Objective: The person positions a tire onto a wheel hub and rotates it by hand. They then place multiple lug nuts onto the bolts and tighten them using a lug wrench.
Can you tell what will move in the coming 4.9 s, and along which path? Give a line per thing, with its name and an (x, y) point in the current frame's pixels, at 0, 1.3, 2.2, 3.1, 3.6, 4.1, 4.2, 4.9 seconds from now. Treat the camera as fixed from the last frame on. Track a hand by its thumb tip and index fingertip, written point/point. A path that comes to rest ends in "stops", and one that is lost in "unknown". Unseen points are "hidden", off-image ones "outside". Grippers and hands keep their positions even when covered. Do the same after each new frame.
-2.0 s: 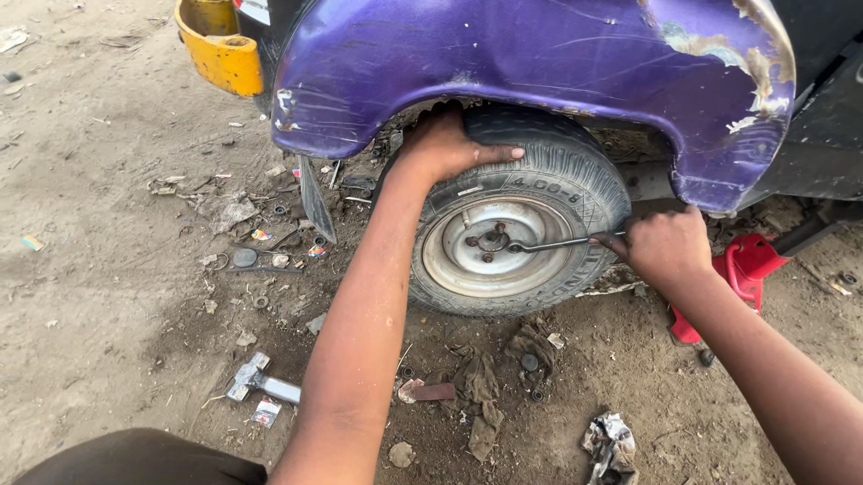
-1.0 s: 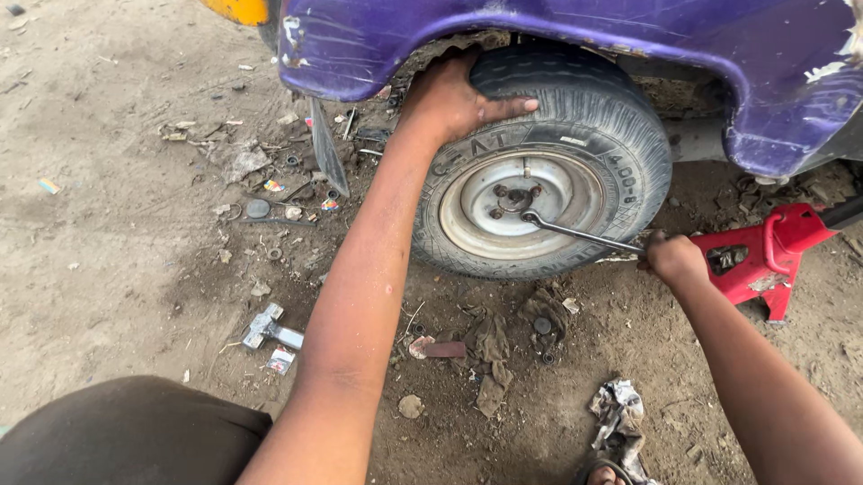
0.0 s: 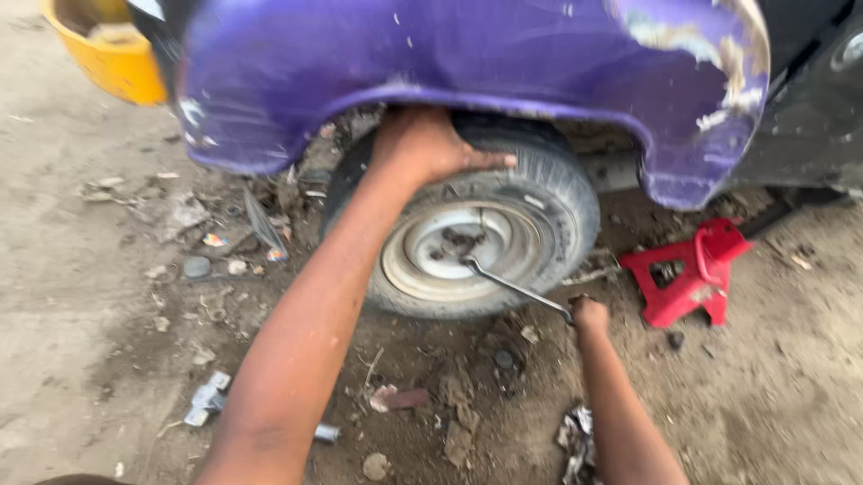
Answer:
small tire on white steel rim: (461, 226) (484, 227) (501, 232) (491, 230) (493, 230) (481, 230) (480, 231) (493, 227)
long metal ring wrench: (522, 290) (536, 297) (546, 298) (550, 261) (558, 241) (547, 247) stops
left hand: (518, 171)/(452, 98) (510, 175)/(454, 123) (515, 167)/(462, 98) (508, 168)/(459, 92) (510, 170)/(461, 93) (507, 171)/(461, 94) (508, 174)/(463, 97) (481, 175)/(444, 106)
right hand: (593, 283)/(598, 291) (623, 280)/(617, 266) (561, 303)/(572, 325) (548, 263)/(583, 270) (560, 244)/(600, 247) (554, 247)/(622, 227) (550, 246)/(630, 219) (589, 267)/(631, 261)

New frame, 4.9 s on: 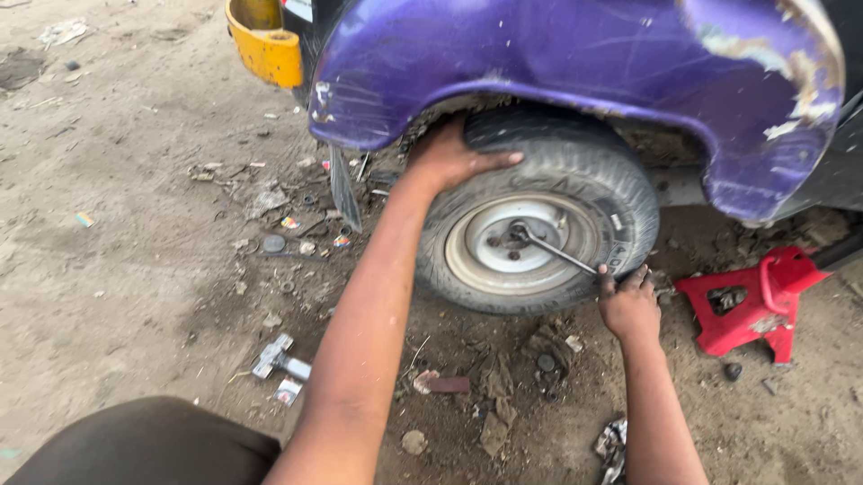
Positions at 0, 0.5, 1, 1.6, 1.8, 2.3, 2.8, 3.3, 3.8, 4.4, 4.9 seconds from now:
small tire on white steel rim: (523, 222) (509, 226) (528, 234) (520, 236) (534, 232) (506, 217) (516, 223) (507, 232) (504, 225) (522, 206) (505, 240)
long metal ring wrench: (566, 257) (556, 263) (567, 287) (561, 285) (577, 282) (577, 282) (546, 273) (543, 275) (550, 251) (585, 215) (547, 290)
left hand: (517, 172)/(482, 117) (530, 169)/(476, 119) (587, 188)/(528, 152) (559, 186)/(488, 162) (580, 189)/(516, 127) (570, 173)/(513, 130) (574, 177)/(516, 145) (500, 177)/(455, 122) (441, 188)/(419, 166) (445, 166)/(415, 140) (422, 290)/(385, 268)
right hand: (608, 271)/(647, 269) (603, 283)/(605, 293) (639, 305)/(633, 304) (606, 306)/(603, 307) (685, 302)/(679, 300) (619, 295)/(619, 296) (591, 310)/(590, 320) (585, 302)/(608, 309) (614, 278)/(638, 288) (613, 250)/(643, 249) (569, 322)/(587, 340)

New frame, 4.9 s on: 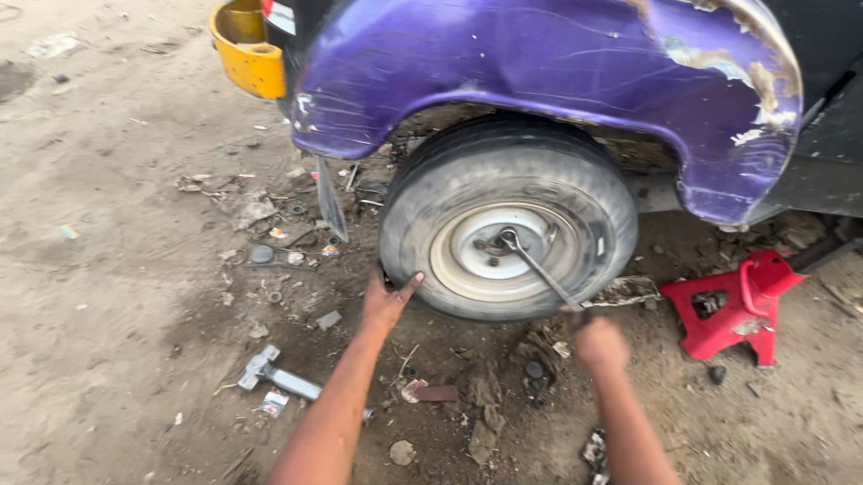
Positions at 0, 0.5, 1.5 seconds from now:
small tire on white steel rim: (506, 229) (521, 212) (517, 217)
long metal ring wrench: (543, 276) (517, 271) (516, 266)
left hand: (423, 276)/(388, 255) (452, 226)/(390, 181) (446, 232)/(386, 189)
right hand: (571, 313)/(589, 332) (501, 306)/(494, 318) (530, 287)/(513, 302)

